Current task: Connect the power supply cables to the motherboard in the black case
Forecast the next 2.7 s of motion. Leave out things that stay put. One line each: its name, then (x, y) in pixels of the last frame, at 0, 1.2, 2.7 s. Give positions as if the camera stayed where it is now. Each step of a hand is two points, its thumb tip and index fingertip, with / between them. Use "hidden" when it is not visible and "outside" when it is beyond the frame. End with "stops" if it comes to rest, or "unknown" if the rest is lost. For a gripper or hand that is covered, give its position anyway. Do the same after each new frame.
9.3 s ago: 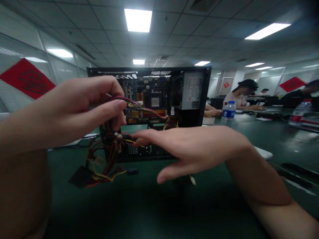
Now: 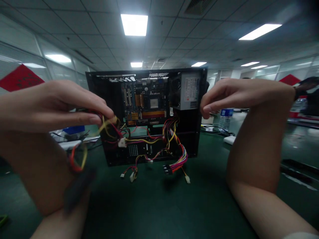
multicolored power supply cable bundle: (135, 141) (148, 133) (161, 113)
right hand: (204, 99)/(206, 118) (181, 124)/(154, 115) (197, 88)/(192, 90)

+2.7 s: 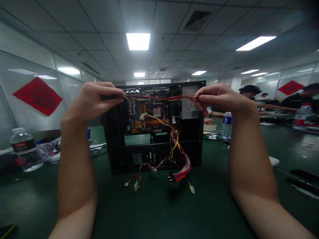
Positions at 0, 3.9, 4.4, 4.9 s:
multicolored power supply cable bundle: (164, 123) hidden (148, 158) (163, 165)

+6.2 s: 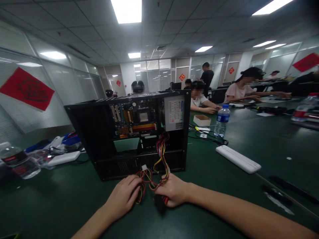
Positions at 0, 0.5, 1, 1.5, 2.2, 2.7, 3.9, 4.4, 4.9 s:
multicolored power supply cable bundle: (157, 176) (155, 177) (158, 176) (163, 177) (163, 177) (161, 181) (147, 166) (145, 161) (145, 160)
left hand: (137, 189)/(143, 183) (137, 187)/(142, 184) (139, 188)/(142, 182) (137, 190)/(141, 184) (137, 190)/(140, 184) (139, 199)/(144, 194) (149, 154)/(152, 156) (142, 141)/(144, 143) (140, 133)/(140, 136)
right hand: (158, 198)/(158, 197) (159, 202)/(160, 199) (160, 198)/(164, 195) (165, 202)/(175, 196) (208, 169)/(187, 180) (199, 169)/(179, 183) (146, 147)/(151, 141) (147, 133)/(147, 136) (152, 130)/(151, 131)

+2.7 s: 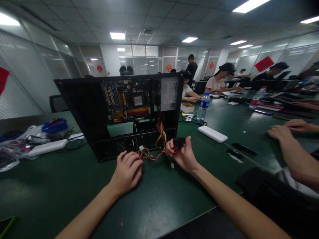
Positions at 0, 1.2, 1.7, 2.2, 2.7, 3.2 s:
multicolored power supply cable bundle: (159, 150) (148, 139) (141, 141) (141, 139) (136, 134) (138, 130)
left hand: (141, 167)/(145, 163) (148, 129)/(151, 131) (138, 123)/(139, 125) (137, 115)/(136, 117) (133, 115)/(134, 114) (138, 124)/(138, 128)
right hand: (190, 134)/(174, 149) (147, 121)/(149, 118) (141, 116)/(142, 119) (146, 114)/(145, 115) (137, 107)/(138, 108) (143, 120)/(144, 123)

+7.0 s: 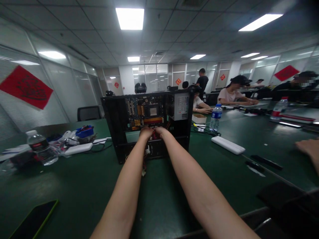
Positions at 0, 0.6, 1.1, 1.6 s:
right hand: (150, 127)/(150, 130) (153, 127)/(154, 130) (158, 132)/(155, 133) (159, 132)/(157, 134)

